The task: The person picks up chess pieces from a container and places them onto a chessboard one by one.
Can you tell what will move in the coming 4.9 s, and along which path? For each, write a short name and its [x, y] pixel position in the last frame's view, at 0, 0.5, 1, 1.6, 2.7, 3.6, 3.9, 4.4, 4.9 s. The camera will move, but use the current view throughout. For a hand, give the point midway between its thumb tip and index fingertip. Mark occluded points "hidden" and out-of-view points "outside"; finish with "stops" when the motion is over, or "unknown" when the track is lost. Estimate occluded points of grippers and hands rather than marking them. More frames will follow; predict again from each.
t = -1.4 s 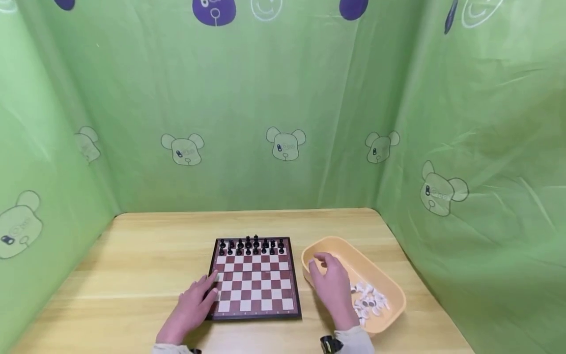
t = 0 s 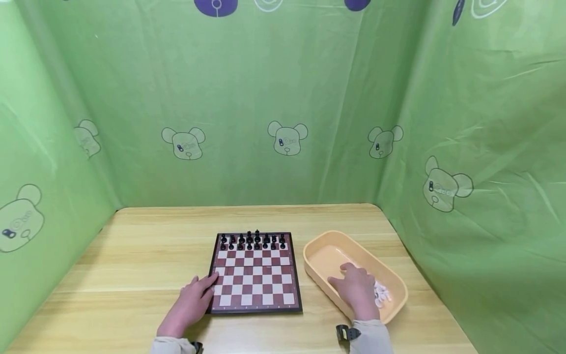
white chess rook: hidden hidden hidden hidden [343, 246] [333, 248] [321, 252] [305, 258] [294, 264]
right hand: [349, 270] [350, 279] [351, 277] [355, 264] [356, 242] [345, 245] [334, 250] [318, 256] [308, 260]

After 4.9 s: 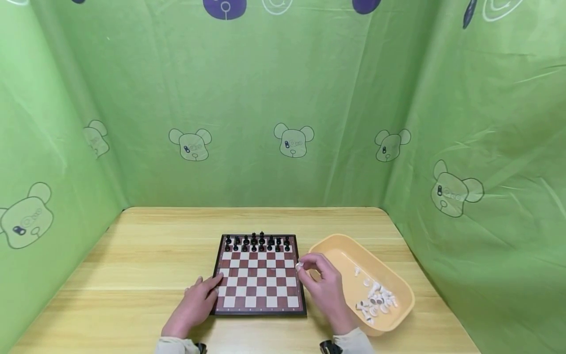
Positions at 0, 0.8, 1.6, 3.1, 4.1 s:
white chess rook: [299, 266] [290, 279] [292, 293] [293, 299] [293, 299]
right hand: [313, 263] [302, 276] [303, 289] [303, 278] [369, 270]

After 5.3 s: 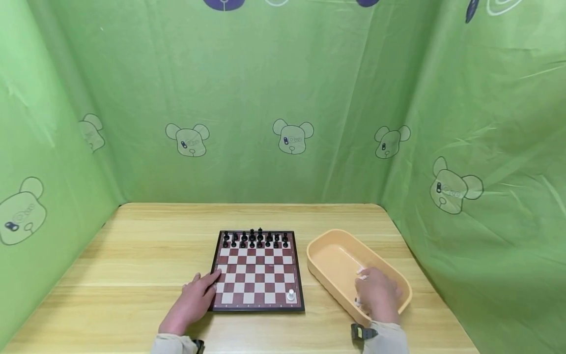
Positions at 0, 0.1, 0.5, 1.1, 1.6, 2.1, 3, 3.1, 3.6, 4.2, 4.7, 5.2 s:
white chess pawn: [362, 277] [362, 277] [360, 272] [362, 261] [357, 246] [353, 242] [326, 247] [323, 249] [312, 253] [289, 265] [288, 270] [289, 273]
right hand: [372, 274] [372, 274] [370, 270] [371, 257] [369, 244] [365, 240] [342, 247] [339, 248] [327, 252] [304, 260] [302, 267] [303, 269]

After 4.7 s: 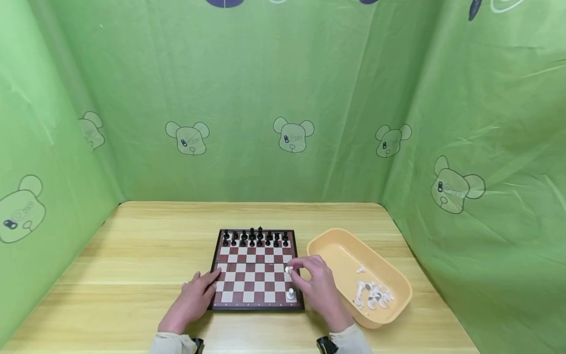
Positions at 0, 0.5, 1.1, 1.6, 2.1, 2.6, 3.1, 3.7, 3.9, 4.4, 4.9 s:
white chess pawn: [288, 269] [289, 273] [289, 277] [289, 281] stops
right hand: [302, 267] [303, 269] [304, 272] [303, 277] [303, 280] [303, 282] [303, 282] [314, 265] [330, 259] [366, 266] [375, 266]

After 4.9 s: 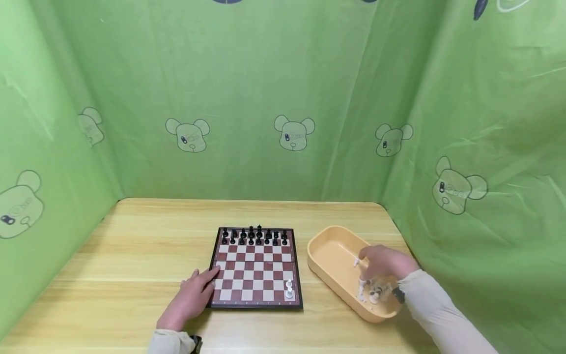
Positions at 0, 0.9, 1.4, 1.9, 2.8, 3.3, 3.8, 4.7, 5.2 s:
white chess pawn: [356, 262] hidden hidden hidden [339, 242] [318, 242] [310, 244] [296, 244] [290, 241]
right hand: [374, 267] [362, 265] [366, 263] unknown

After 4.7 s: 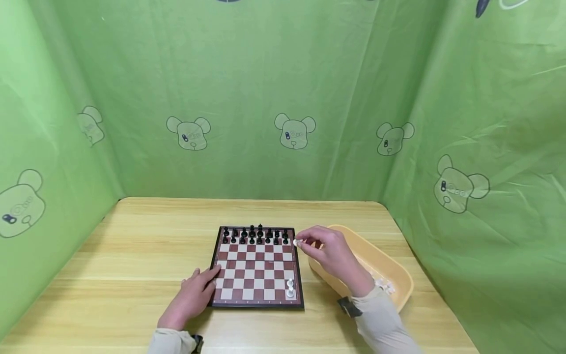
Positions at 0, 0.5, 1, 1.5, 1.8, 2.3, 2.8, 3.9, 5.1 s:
white chess pawn: [298, 243] [292, 240] [286, 244] [284, 248] [281, 253] [280, 260] [278, 271] [279, 282] [278, 282]
right hand: [311, 241] [306, 238] [299, 243] [297, 247] [294, 251] [291, 258] [289, 267] [290, 278] [303, 269]

